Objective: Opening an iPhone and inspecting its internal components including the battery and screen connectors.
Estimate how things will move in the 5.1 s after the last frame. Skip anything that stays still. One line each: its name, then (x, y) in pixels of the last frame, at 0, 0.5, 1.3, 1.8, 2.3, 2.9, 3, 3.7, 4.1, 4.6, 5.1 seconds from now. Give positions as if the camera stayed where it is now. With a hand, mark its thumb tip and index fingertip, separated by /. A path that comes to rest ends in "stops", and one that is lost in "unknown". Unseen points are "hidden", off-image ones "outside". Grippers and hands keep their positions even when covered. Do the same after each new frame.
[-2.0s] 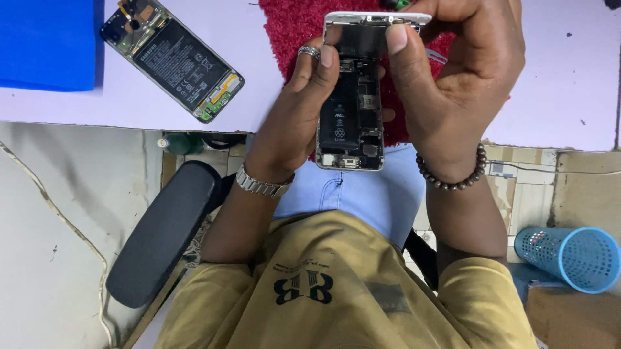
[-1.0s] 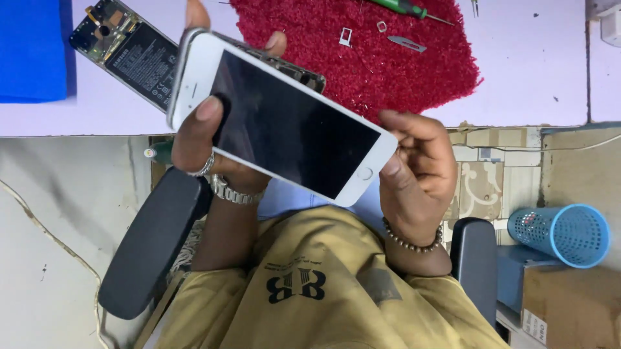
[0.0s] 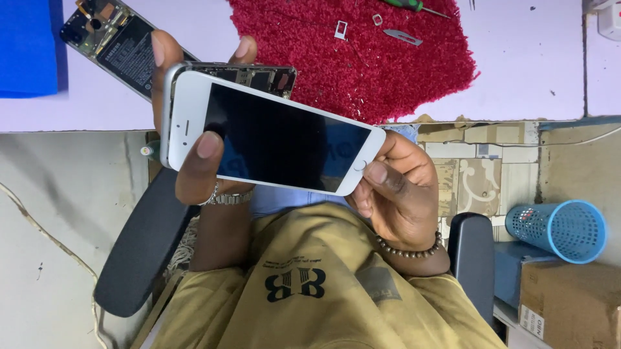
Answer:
opened white iPhone: (274, 129) (277, 125) (356, 119) (360, 122) (366, 133) (365, 132) (365, 132) (365, 130) (359, 127) (334, 90) (332, 92)
metal scalpel blade: (403, 37) (403, 37) (403, 37) (403, 37) (403, 37) (403, 37) (403, 37) (403, 37) (403, 37) (390, 37) (377, 37)
left hand: (217, 115)/(168, 28) (223, 134)/(170, 35) (330, 78)/(337, 60) (329, 84)/(345, 65) (337, 90)/(349, 84) (338, 93)/(348, 85) (338, 93)/(348, 85) (335, 91)/(347, 94) (328, 90)/(338, 82) (299, 61)/(303, 43) (295, 61)/(315, 61)
right hand: (370, 166)/(364, 167) (374, 163)/(365, 161) (398, 56)/(415, 1) (391, 56)/(398, 28) (398, 69)/(397, 56) (399, 67)/(400, 59) (400, 66)/(399, 59) (454, 49)/(443, 38) outside/(575, 3) (399, 25)/(412, 33) (380, 53)/outside

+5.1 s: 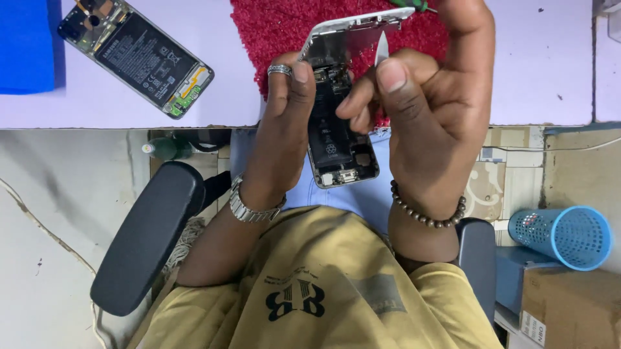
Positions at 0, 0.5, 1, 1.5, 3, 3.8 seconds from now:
metal scalpel blade: (382, 48) (367, 48) (367, 47) (363, 48) hidden hidden
left hand: (297, 70)/(318, 68) (300, 69)/(319, 64) (298, 68)/(323, 62) (296, 71)/(315, 54) (299, 72)/(312, 61) (298, 68)/(326, 63)
right hand: (385, 65)/outside (370, 61)/(385, 23) (371, 57)/(382, 24) (374, 60)/(378, 23) (396, 41)/(400, 24) (362, 28)/(373, 2)

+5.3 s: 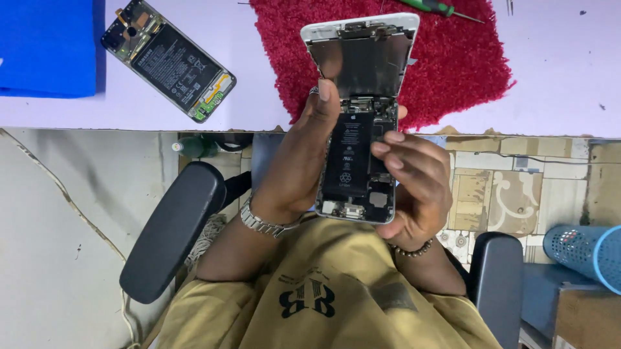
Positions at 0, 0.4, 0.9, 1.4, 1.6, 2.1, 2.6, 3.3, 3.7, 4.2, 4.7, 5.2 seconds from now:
opened white iPhone: (357, 118) (362, 124) (345, 90) (424, 140) (443, 150) (464, 78) (361, 90) (372, 74) (359, 77) (367, 73) (365, 122) (354, 120)
left hand: (322, 83)/(337, 76) (333, 87)/(336, 80) (294, 82)/(279, 49) (377, 158)/(354, 107) (394, 181)/(376, 126) (356, 119)/(340, 34) (332, 142)/(342, 21) (325, 133)/(329, 10) (324, 129)/(326, 8) (343, 126)/outside (332, 189)/(318, 31) (315, 142)/(335, 27)
right hand: (390, 232)/(391, 162) (391, 239)/(388, 170) (355, 223)/(466, 130) (383, 191)/(492, 96) (419, 187)/(503, 104) (391, 115)/(502, 8) (329, 125)/(400, 16) (350, 123)/(412, 14) (346, 129)/(386, 31) (345, 125)/(393, 24) (300, 146)/(365, 48) (314, 152)/(402, 80)

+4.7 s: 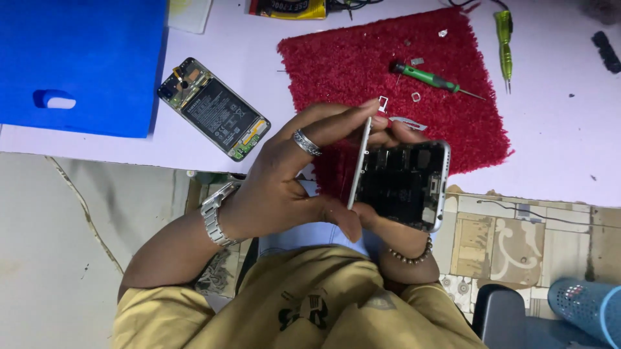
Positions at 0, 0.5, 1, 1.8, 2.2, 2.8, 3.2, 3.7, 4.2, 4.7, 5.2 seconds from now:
opened white iPhone: (396, 179) (386, 176) (382, 169) stops
left hand: (363, 235)/(367, 108) (353, 194)/(377, 102) (339, 187)/(380, 101) (339, 180)/(381, 102) stops
right hand: (332, 192)/(397, 116) (346, 199)/(428, 145) (343, 188)/(427, 143) stops

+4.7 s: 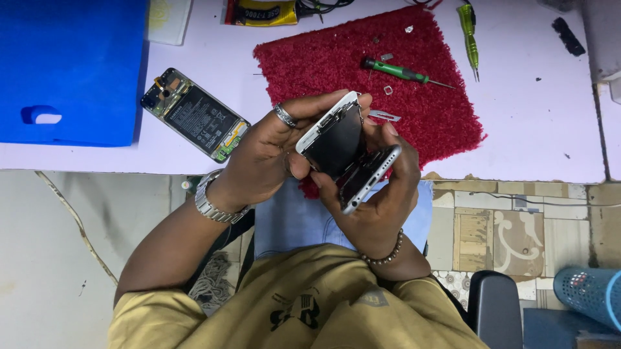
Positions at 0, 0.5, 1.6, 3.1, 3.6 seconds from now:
opened white iPhone: (349, 155) (350, 155) (339, 153) (363, 136) (383, 152)
left hand: (301, 166)/(344, 97) (302, 169)/(344, 97) (322, 156)/(335, 96) (329, 171)/(324, 78) (339, 200)/(333, 96)
right hand: (319, 176)/(392, 131) (319, 177)/(393, 131) (319, 171)/(385, 131) (342, 184)/(370, 91) (362, 204)/(395, 99)

